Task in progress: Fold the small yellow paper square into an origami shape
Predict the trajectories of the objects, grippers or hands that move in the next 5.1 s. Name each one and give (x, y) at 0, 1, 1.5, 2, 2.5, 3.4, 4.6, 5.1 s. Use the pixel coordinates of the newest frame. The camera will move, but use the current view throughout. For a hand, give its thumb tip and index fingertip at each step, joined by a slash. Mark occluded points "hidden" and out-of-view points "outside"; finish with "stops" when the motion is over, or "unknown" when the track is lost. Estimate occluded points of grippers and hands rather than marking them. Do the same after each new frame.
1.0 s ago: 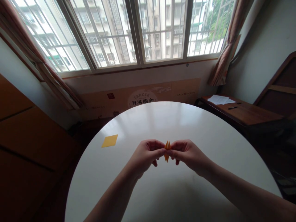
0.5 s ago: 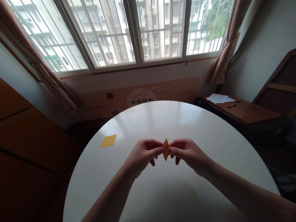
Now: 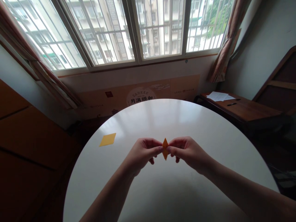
left hand: (169, 148)/(165, 150) (168, 147)/(166, 144) (165, 148)/(167, 150) (165, 145)/(167, 150) (166, 145)/(166, 149) (169, 148)/(167, 152) (167, 152)/(168, 156) (166, 149)/(167, 152)
right hand: (165, 149)/(162, 151) (166, 149)/(164, 150) (167, 151)/(163, 152) (166, 150)/(162, 151) (165, 152)/(163, 153) (167, 147)/(164, 147) (166, 147)/(165, 151) (165, 152)/(167, 157)

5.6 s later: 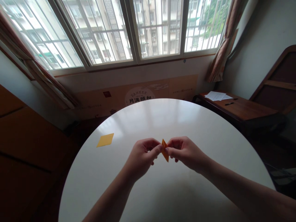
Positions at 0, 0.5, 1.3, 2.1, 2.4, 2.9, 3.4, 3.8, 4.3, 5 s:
folded yellow origami paper: (165, 150) (164, 153) (165, 142) (165, 139) (165, 141) (165, 140) (166, 143) (165, 144) (165, 144) (168, 145)
left hand: (164, 148)/(164, 152) (164, 146)/(164, 149) (161, 147)/(164, 150) (165, 145)/(167, 141) (165, 143)/(168, 143) (165, 142)/(164, 145) (165, 143)/(165, 145) (164, 144)/(164, 147) (166, 143)/(164, 147) (167, 144)/(167, 147)
right hand: (163, 152)/(165, 156) (163, 153)/(163, 158) (164, 144)/(164, 147) (165, 143)/(164, 143) (164, 146)/(167, 143) (163, 146)/(163, 145) stops

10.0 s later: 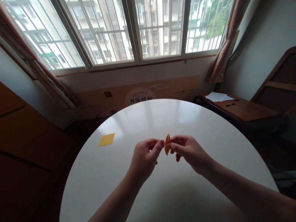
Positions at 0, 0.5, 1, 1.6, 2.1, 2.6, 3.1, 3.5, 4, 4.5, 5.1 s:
folded yellow origami paper: (167, 144) (167, 144) (167, 148) (169, 144) (168, 146) (166, 150) (166, 150) (166, 150) (166, 138) (164, 139) (166, 143)
left hand: (165, 142)/(167, 146) (169, 146)/(169, 151) (168, 144)/(167, 148) (165, 145)/(165, 150) (168, 148)/(167, 154) (167, 147)/(166, 150) (164, 143)/(162, 149) (166, 143)/(165, 148) (164, 141)/(162, 143) (170, 146)/(168, 151) (164, 143)/(164, 145)

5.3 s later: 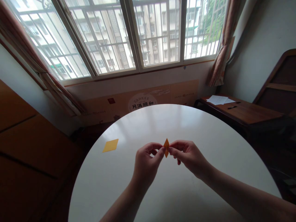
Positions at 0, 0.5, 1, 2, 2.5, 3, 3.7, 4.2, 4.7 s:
left hand: (165, 148)/(165, 150) (169, 148)/(168, 151) (170, 149)/(169, 153) (167, 146)/(167, 149) (167, 148)/(167, 152) (166, 150)/(167, 152) (167, 151)/(168, 156) (166, 148)/(167, 151) (164, 147)/(165, 152)
right hand: (167, 149)/(165, 152) (167, 150)/(165, 151) (168, 151)/(167, 153) (167, 150)/(166, 154) (168, 151)/(168, 155) (167, 150)/(166, 152) (169, 147)/(169, 150) (166, 153)/(167, 157) (165, 153)/(165, 156)

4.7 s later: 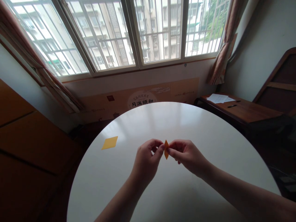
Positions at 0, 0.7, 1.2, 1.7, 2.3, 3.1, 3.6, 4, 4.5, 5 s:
folded yellow origami paper: (166, 149) (167, 146) (168, 146) (165, 146) (161, 144) (167, 145) (167, 142) (165, 144) (163, 144) (162, 144)
left hand: (164, 145)/(165, 149) (165, 148)/(166, 155) (164, 149)/(165, 156) (162, 146)/(164, 148) (158, 144)/(160, 146) (162, 151)/(168, 148) (160, 146)/(162, 146) (163, 146)/(164, 146) stops
right hand: (165, 151)/(164, 154) (166, 146)/(166, 150) (166, 145)/(166, 149) (165, 148)/(164, 150) (165, 145)/(165, 148) (168, 143)/(168, 149) (167, 140)/(167, 146) (165, 143)/(165, 149) (163, 147)/(161, 149) (162, 147)/(161, 148)

